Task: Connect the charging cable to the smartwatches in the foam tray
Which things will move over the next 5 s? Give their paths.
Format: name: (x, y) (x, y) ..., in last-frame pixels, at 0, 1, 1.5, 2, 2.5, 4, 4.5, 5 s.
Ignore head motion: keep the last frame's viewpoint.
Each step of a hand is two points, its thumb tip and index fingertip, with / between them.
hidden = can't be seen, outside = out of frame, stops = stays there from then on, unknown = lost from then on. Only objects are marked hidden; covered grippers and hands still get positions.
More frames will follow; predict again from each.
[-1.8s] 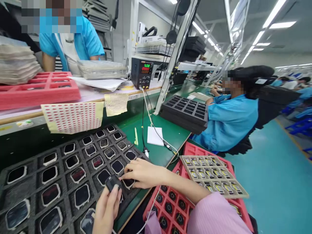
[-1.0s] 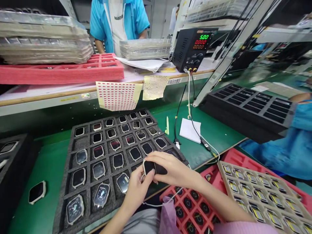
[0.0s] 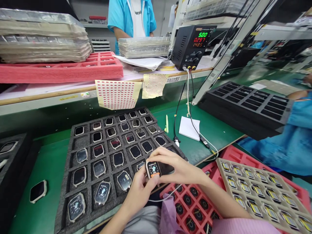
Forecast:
black charging puck with white cable: hidden (150, 164) hidden hidden hidden (189, 137) (174, 136) (174, 136)
silver smartwatch: (153, 169) (155, 157) stops
purple smartwatch: hidden (163, 162) (146, 163) (147, 169) (147, 171) (167, 148) stops
silver smartwatch: (76, 207) (76, 207) (76, 207) (76, 207) (76, 207) (76, 207) (78, 198) (53, 203)
silver smartwatch: (102, 193) (102, 193) (102, 193) (102, 193) (102, 193) (102, 193) (102, 193) (94, 182)
left hand: (155, 171)/(157, 168) (161, 176)/(159, 164) (151, 166)/(152, 158) (151, 171)/(154, 169) (151, 173)/(153, 166) (134, 192)/(129, 166) (82, 190)/(78, 190) (55, 191)/(66, 182)
right hand: (156, 178)/(148, 160) (167, 170)/(159, 154) (148, 174)/(141, 157) (149, 181)/(141, 161) (148, 183)/(140, 162) (179, 142)/(176, 132) (109, 182)/(104, 177) (86, 187)/(89, 186)

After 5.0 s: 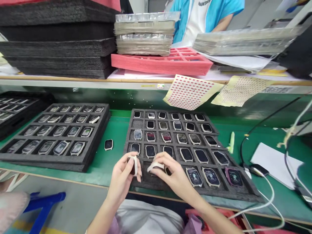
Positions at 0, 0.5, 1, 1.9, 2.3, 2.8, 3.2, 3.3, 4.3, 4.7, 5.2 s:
silver smartwatch: (134, 165) (144, 168) (146, 171) (149, 172) (150, 174) (150, 174) (149, 173) (150, 174) (150, 171) (150, 173) (136, 168)
silver smartwatch: (156, 167) (161, 165) (167, 167) (167, 171) (166, 171) (167, 171) (168, 171) (167, 171) (169, 170) (169, 170) (152, 170)
left hand: (134, 157)/(138, 155) (153, 167)/(150, 159) (154, 173)/(152, 157) (155, 174)/(155, 161) (157, 175)/(156, 165) (157, 175)/(156, 164) (157, 174)/(155, 163) (157, 174)/(155, 166) (148, 170)/(151, 157) (149, 174)/(152, 159) (139, 167)/(140, 155)
right hand: (152, 167)/(152, 168) (165, 165)/(158, 151) (172, 169)/(165, 155) (169, 174)/(161, 159) (169, 174)/(160, 160) (170, 174)/(161, 160) (170, 174)/(161, 159) (170, 174)/(161, 160) (172, 167)/(164, 156) (166, 175)/(164, 157) (156, 180)/(152, 158)

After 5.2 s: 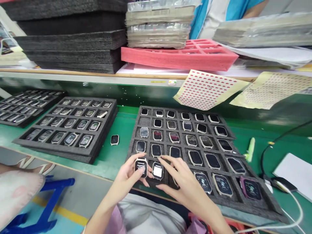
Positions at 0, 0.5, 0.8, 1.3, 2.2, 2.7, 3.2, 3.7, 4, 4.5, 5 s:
silver smartwatch: (141, 168) (140, 167) (140, 169) (136, 167) (130, 165) stops
silver smartwatch: hidden (178, 178) (178, 178) (178, 178) (176, 179) (175, 179) (174, 179) (173, 182) stops
silver smartwatch: (203, 182) (200, 182) (202, 182) (195, 189) (205, 182) (203, 182) (203, 183) (200, 185) stops
left hand: (144, 167)/(145, 154) (142, 165)/(145, 153) (147, 175)/(143, 152) (153, 178)/(148, 160) (184, 176)/(186, 172) (182, 185)/(184, 171) (183, 183)/(178, 162) (180, 185)/(181, 169) (180, 187)/(182, 170) (183, 187)/(184, 169) (184, 186)/(182, 168)
right hand: (160, 181)/(157, 159) (194, 181)/(189, 174) (200, 180)/(194, 173) (193, 190)/(189, 180) (221, 182)/(204, 164) (214, 182)/(202, 165) (211, 185)/(202, 168) (204, 188)/(194, 168) (202, 191)/(192, 170) (204, 191)/(194, 171) (206, 191)/(194, 169)

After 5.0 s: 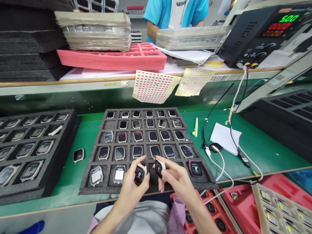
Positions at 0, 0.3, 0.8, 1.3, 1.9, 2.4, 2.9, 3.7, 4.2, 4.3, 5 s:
silver smartwatch: (140, 174) (139, 172) (140, 171) (140, 171) (138, 172) (138, 169) (137, 166) (140, 174) (140, 173) stops
silver smartwatch: (159, 168) (159, 167) (160, 167) (161, 169) (158, 167) (156, 166) (154, 165) (155, 172) (155, 171) (155, 170) (157, 169)
left hand: (148, 173)/(145, 158) (148, 172)/(143, 155) (139, 169)/(141, 154) (140, 169)/(142, 156) (147, 173)/(143, 158) unknown

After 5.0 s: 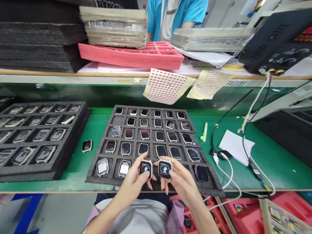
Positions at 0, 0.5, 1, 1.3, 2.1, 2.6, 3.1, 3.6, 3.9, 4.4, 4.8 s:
left hand: (150, 170)/(148, 152) (146, 169)/(150, 155) (151, 174)/(148, 156) (154, 176)/(154, 163) (154, 175)/(154, 163) (154, 175)/(154, 162) (155, 174)/(153, 161) (155, 173)/(152, 157) (148, 170)/(151, 157) (146, 166)/(150, 155) (153, 173)/(152, 159)
right hand: (170, 169)/(162, 156) (167, 168)/(163, 154) (167, 171)/(163, 154) (165, 173)/(161, 162) (166, 174)/(159, 161) (165, 174)/(158, 161) (166, 174)/(158, 161) (168, 174)/(160, 159) (169, 168)/(162, 158) (166, 168)/(161, 154) (167, 170)/(162, 155)

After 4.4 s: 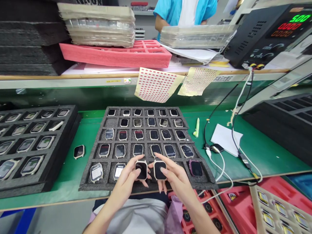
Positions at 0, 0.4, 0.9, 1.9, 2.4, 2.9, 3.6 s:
silver smartwatch: (141, 170) (139, 172) (141, 170) hidden hidden (143, 177) (142, 169)
silver smartwatch: (160, 170) (157, 168) (157, 169) (162, 180) (161, 179) (162, 177) (161, 170)
left hand: (140, 167)/(144, 155) (148, 174)/(146, 159) (149, 171)/(147, 159) unknown
right hand: (161, 167)/(155, 153) (161, 169)/(155, 154) (161, 172)/(155, 158) (166, 186)/(154, 166) (165, 185)/(154, 166) (168, 181)/(156, 162) (165, 166)/(156, 152)

